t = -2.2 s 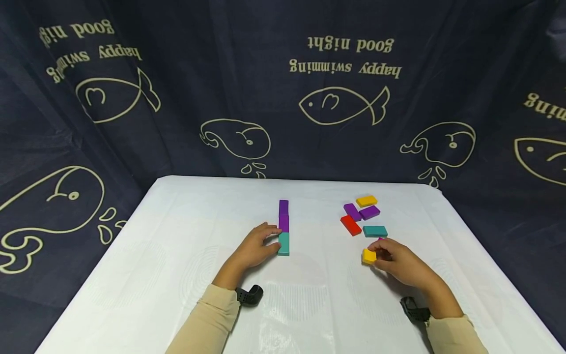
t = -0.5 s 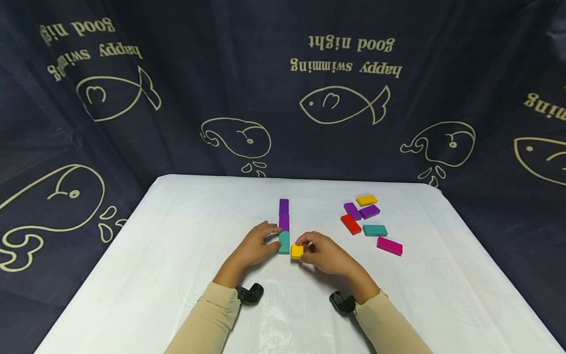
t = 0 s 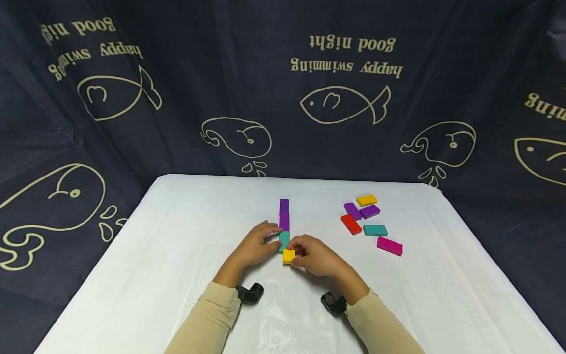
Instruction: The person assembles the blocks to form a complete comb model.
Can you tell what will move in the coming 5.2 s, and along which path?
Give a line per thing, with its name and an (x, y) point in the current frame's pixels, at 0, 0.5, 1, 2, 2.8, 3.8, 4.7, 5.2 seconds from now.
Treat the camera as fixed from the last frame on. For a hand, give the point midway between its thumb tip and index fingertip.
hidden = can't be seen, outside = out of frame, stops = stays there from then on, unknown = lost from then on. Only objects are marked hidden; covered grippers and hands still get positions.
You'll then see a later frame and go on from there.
red rectangular block: (351, 224) (351, 224) (351, 224) (351, 224) (350, 222) (347, 226) (342, 228) (340, 230)
right hand: (291, 258) (287, 262) (286, 262) (302, 246) (345, 223) (349, 226) (346, 229) (343, 230)

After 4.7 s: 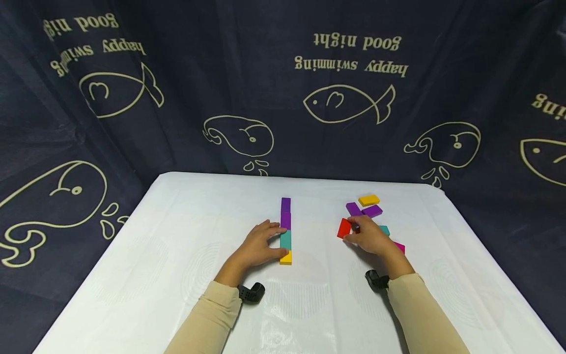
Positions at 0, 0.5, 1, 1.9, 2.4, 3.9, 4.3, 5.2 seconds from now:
red rectangular block: (344, 228) (342, 230) (336, 229) (310, 244) (296, 260) (286, 276) stops
right hand: (348, 229) (346, 230) (341, 231) (314, 247) (299, 263) (288, 280) (288, 279) (346, 248)

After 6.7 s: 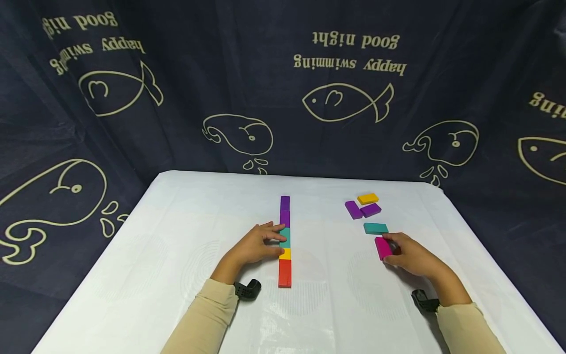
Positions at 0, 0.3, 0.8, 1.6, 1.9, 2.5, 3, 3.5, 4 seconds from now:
magenta rectangular block: (384, 249) (383, 250) (380, 253) (345, 249) (324, 257) (301, 274) (290, 291) (287, 302) (286, 302)
right hand: (385, 251) (387, 252) (383, 256) (349, 255) (328, 261) (304, 278) (293, 293) (289, 306) (287, 308)

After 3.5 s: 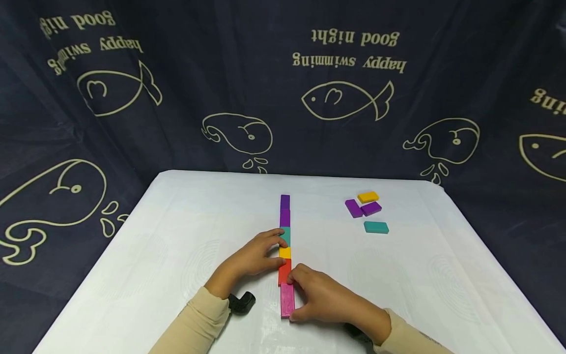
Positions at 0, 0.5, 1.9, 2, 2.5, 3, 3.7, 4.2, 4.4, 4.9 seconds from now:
teal rectangular block: (376, 227) (376, 227) (376, 227) (376, 227) (376, 227) (376, 227) (376, 227) (375, 226) (374, 224) (359, 217)
left hand: (285, 257) (285, 257) (285, 257) (285, 257) (288, 239) (288, 226) (289, 231) (288, 231) unknown
right hand: (289, 305) (287, 308) (285, 307) (285, 306) (287, 303) (324, 250) (372, 221) (377, 228) (376, 226) (362, 218)

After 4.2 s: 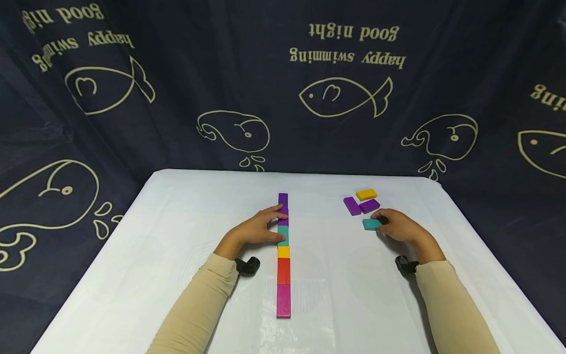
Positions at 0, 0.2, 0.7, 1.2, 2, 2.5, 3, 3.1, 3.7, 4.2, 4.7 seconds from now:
teal rectangular block: (374, 224) (373, 222) (358, 215) (333, 207) (306, 198) (297, 198) stops
right hand: (376, 226) (375, 224) (361, 216) (337, 208) (309, 198) (300, 198) (299, 198) (299, 198) (298, 198) (302, 195) (341, 196)

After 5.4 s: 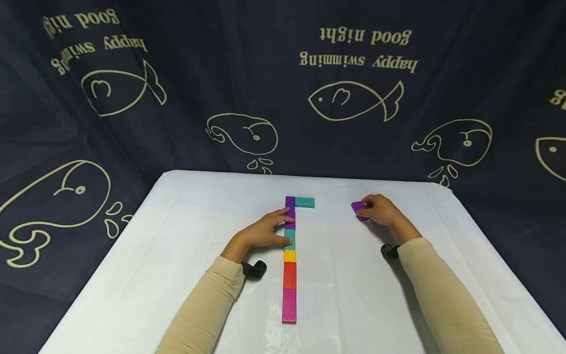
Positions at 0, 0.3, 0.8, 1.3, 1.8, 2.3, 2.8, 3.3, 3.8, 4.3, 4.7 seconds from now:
purple rectangular block: (360, 209) (359, 209) (358, 208) (352, 207) (339, 206) (321, 208) (308, 212) stops
right hand: (362, 207) (361, 208) (360, 209) (355, 207) (341, 207) (322, 208) (309, 211) (305, 214) stops

